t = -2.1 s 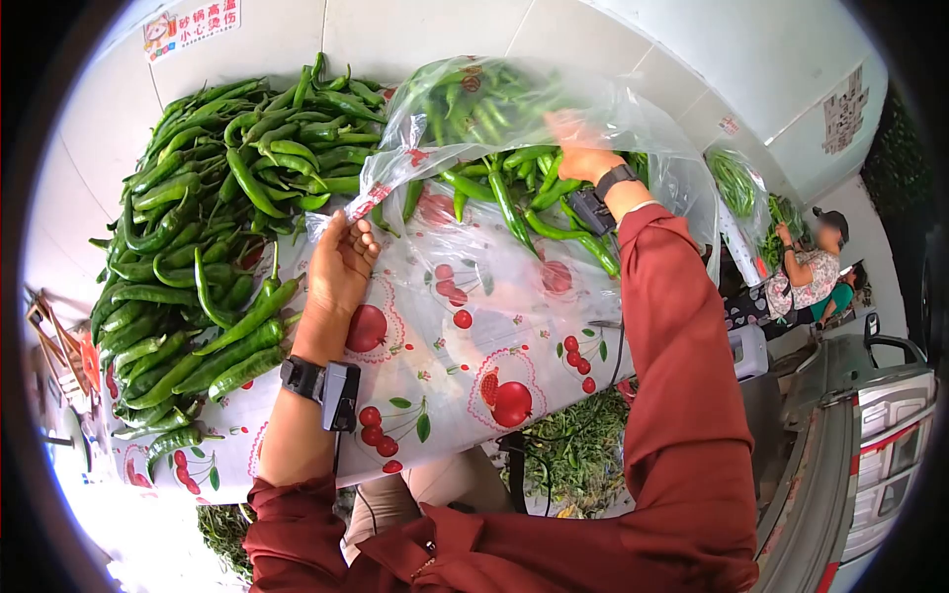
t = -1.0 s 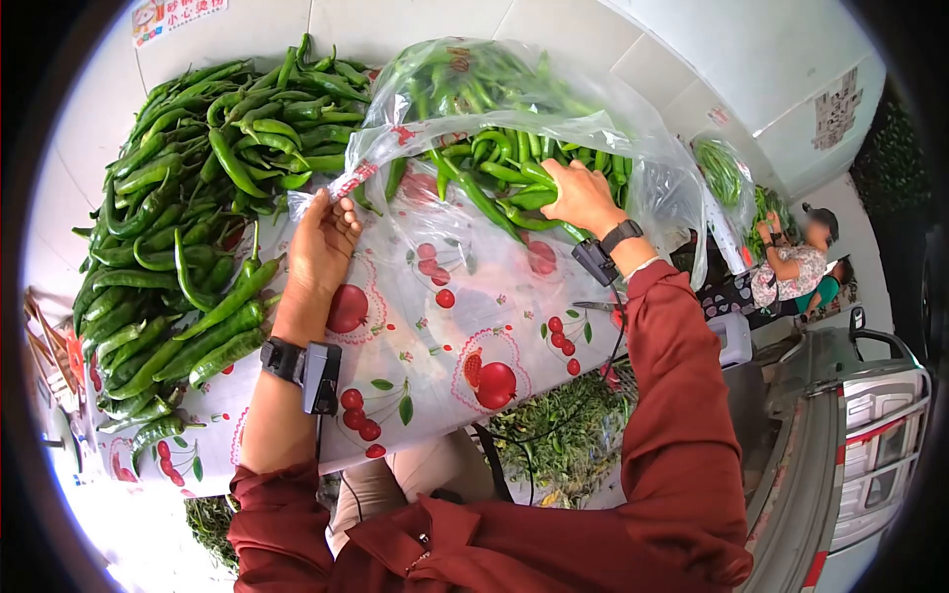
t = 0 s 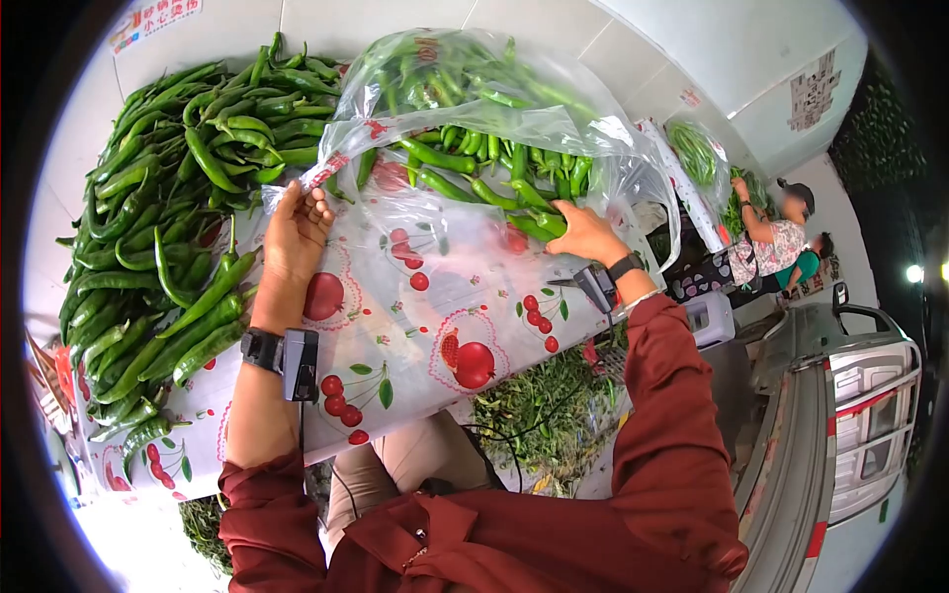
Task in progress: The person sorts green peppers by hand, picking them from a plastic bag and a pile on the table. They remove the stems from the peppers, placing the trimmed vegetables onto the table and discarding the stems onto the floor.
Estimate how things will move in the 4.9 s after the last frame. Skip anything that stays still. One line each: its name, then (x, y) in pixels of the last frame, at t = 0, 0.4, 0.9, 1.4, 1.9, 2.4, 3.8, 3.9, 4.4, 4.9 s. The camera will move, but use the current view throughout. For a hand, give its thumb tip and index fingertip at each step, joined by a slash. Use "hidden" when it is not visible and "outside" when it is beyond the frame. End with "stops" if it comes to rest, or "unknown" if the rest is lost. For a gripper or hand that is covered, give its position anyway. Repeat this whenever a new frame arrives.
clear plastic bag of peppers: (486, 119) (469, 109) (453, 128) (465, 116) (474, 115) (476, 117) (471, 111) (486, 117) (479, 115) (478, 115)
handful of green peppers: (538, 219) (554, 203) (332, 47) hidden hidden hidden hidden hidden hidden hidden
handful of green peppers: hidden hidden hidden (433, 179) (454, 183) (430, 160) hidden hidden hidden hidden
handful of green peppers: hidden hidden hidden hidden hidden hidden hidden hidden (452, 170) (530, 160)
right hand: (551, 250)/(560, 204) (553, 232)/(564, 183) (358, 94)/(356, 50) (474, 187)/(465, 180) (487, 212)/(488, 193) (442, 197)/(447, 160) (360, 168)/(358, 152) (359, 169)/(358, 153) (483, 191)/(478, 181) (529, 182)/(536, 170)

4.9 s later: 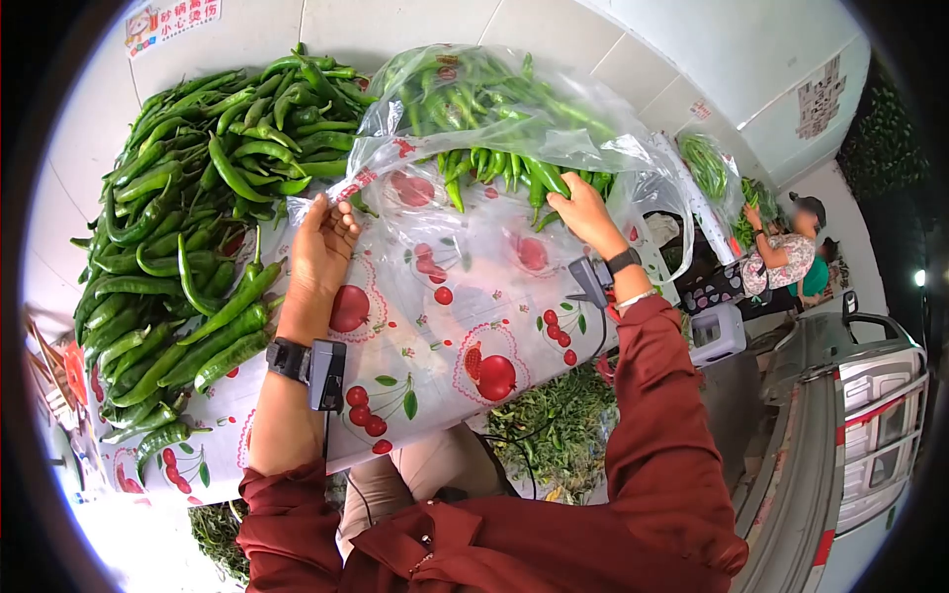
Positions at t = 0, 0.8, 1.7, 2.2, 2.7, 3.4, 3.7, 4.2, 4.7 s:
clear plastic bag of peppers: (501, 133) (510, 135) (506, 132) (508, 133) (482, 127) (502, 127) (511, 136) stops
handful of green peppers: (549, 176) (537, 180) (558, 166) (573, 184) (576, 212) (326, 98) stops
right hand: (549, 199)/(555, 187) (546, 201)/(556, 186) (574, 183)/(585, 155) (593, 208)/(594, 184) (575, 261)/(559, 235) (489, 142)/(474, 149) (570, 183)/(573, 174) (582, 162)/(606, 145) (578, 157)/(601, 137)

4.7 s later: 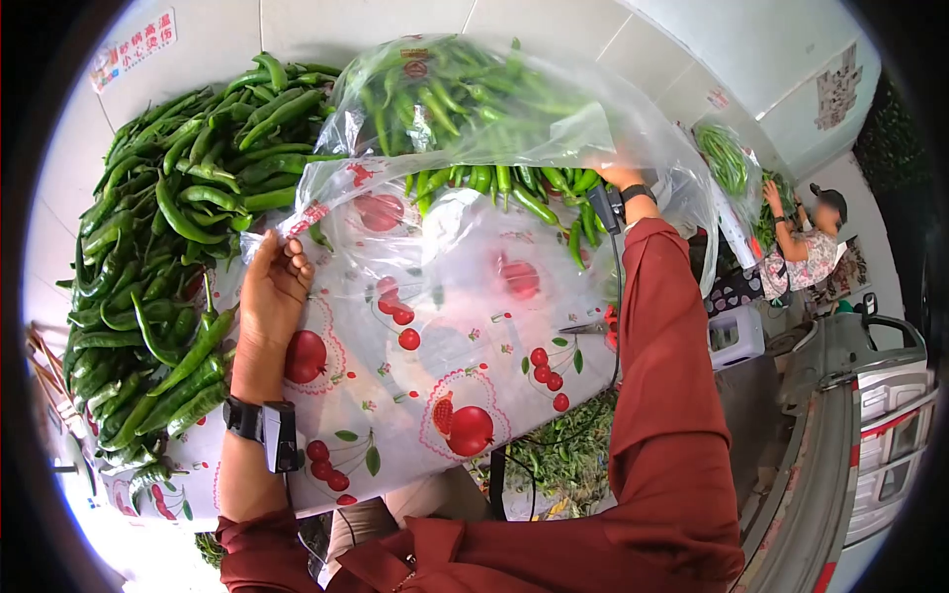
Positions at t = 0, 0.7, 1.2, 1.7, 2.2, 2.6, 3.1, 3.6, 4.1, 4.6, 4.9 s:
clear plastic bag of peppers: (482, 138) (479, 136) (475, 135) (474, 137) (475, 142) (474, 144) (459, 141) (423, 174) (500, 166) (524, 170) (531, 168)
large handful of green peppers: hidden (596, 175) (588, 187) (589, 181) (583, 208) (496, 213) (419, 239) (261, 104) hidden hidden hidden
right hand: (579, 157)/(606, 132) (587, 178)/(625, 145) (579, 182)/(598, 149) (581, 187)/(625, 150) (578, 209)/(608, 160) (503, 264)/(526, 183) (447, 317)/(428, 219) (238, 64)/(249, 71) (433, 355)/(420, 344) (652, 351)/(662, 339) (643, 318)/(663, 299)

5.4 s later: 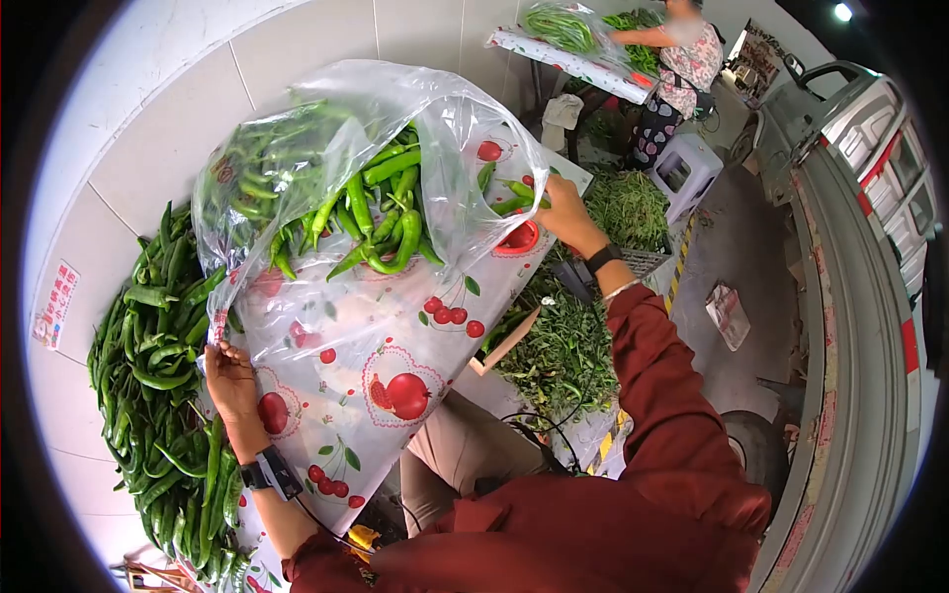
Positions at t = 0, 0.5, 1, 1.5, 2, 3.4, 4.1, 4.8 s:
clear plastic bag of peppers: (348, 170) (339, 168) (337, 173) (342, 171) (345, 174) (338, 180) (351, 174) (319, 189)
small bunch of green peppers: (516, 190) (546, 191) (581, 193) (603, 241) (589, 231) (576, 220) (545, 235) (488, 249)
slim light green pepper: (512, 206) (512, 206) (512, 206) (512, 206) (512, 206) (541, 226) hidden hidden
right hand: (530, 208)/(528, 181) (482, 202)/(468, 193) (558, 187)/(558, 180) (608, 205)/(595, 215) (601, 198)/(582, 212) (564, 201)/(557, 203) (553, 253)/(549, 233) (509, 255)/(498, 239)

